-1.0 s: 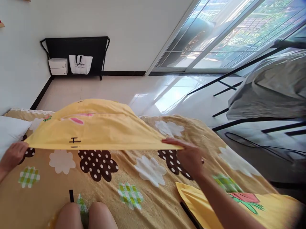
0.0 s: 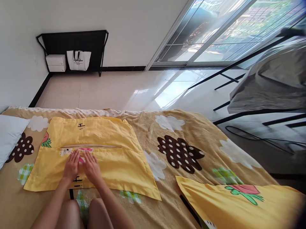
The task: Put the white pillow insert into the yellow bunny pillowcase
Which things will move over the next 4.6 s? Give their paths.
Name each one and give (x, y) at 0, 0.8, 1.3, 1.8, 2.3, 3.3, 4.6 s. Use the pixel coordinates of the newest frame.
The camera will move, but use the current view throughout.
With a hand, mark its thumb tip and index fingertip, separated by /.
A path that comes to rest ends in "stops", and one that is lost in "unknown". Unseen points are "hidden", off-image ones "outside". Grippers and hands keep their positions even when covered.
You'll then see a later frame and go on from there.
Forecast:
yellow bunny pillowcase: (91, 151) (93, 143) (94, 132) (94, 133) (94, 125) (92, 125) (92, 144)
left hand: (77, 162)/(80, 153) (82, 129)/(82, 123) (65, 124)/(62, 119) (65, 125)/(62, 120) (65, 124)/(62, 120) (65, 125)/(62, 120) (88, 139)/(92, 137)
right hand: (86, 161)/(84, 151) (88, 131)/(87, 125) (120, 129)/(124, 125) (124, 133)/(128, 132) (67, 129)/(65, 122) (110, 140)/(112, 134) (89, 162)/(89, 160)

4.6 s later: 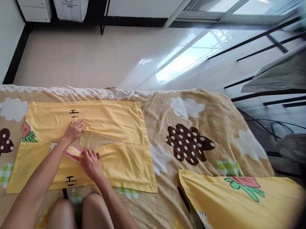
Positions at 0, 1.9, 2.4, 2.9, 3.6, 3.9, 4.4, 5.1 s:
yellow bunny pillowcase: (86, 145) outside stops

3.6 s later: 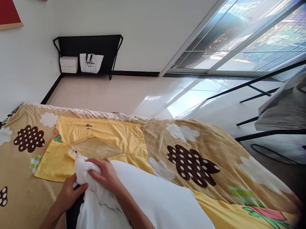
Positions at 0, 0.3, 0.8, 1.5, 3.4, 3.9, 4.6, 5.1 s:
yellow bunny pillowcase: (96, 145) (96, 145) (96, 145) (96, 145) (83, 112) (86, 111) (89, 110) (91, 115)
white pillow insert: (139, 200) (136, 200) (137, 203) (138, 206) (133, 143) (133, 137) (142, 142) (141, 145)
left hand: (86, 183)/(87, 176) (80, 178)/(81, 180) (72, 179)/(71, 183) (63, 178)/(65, 183) (79, 139)/(80, 139) unknown
right hand: (89, 173)/(85, 164) (71, 222)/(77, 169) (65, 213)/(73, 167) (67, 206)/(70, 191) (88, 143)/(83, 142) (89, 138)/(85, 138) (94, 150)/(91, 150) (90, 149)/(88, 149)

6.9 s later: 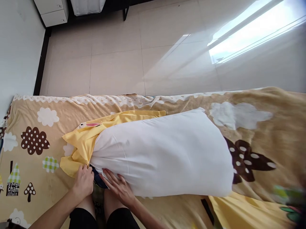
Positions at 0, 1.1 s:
yellow bunny pillowcase: (85, 141) (80, 150)
white pillow insert: (165, 156) (155, 163)
left hand: (92, 181)/(92, 177) (96, 213)/(100, 199)
right hand: (113, 185)/(101, 177) (103, 188)/(102, 187)

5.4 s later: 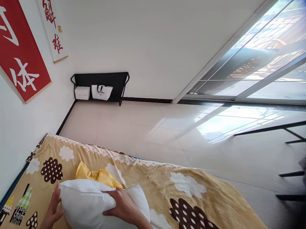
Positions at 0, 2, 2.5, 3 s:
yellow bunny pillowcase: (98, 176) (87, 188) stops
white pillow insert: (98, 205) hidden outside outside
left hand: (63, 209)/(65, 183) (64, 214)/(63, 217) (87, 203)/(89, 200) (96, 207)/(93, 211)

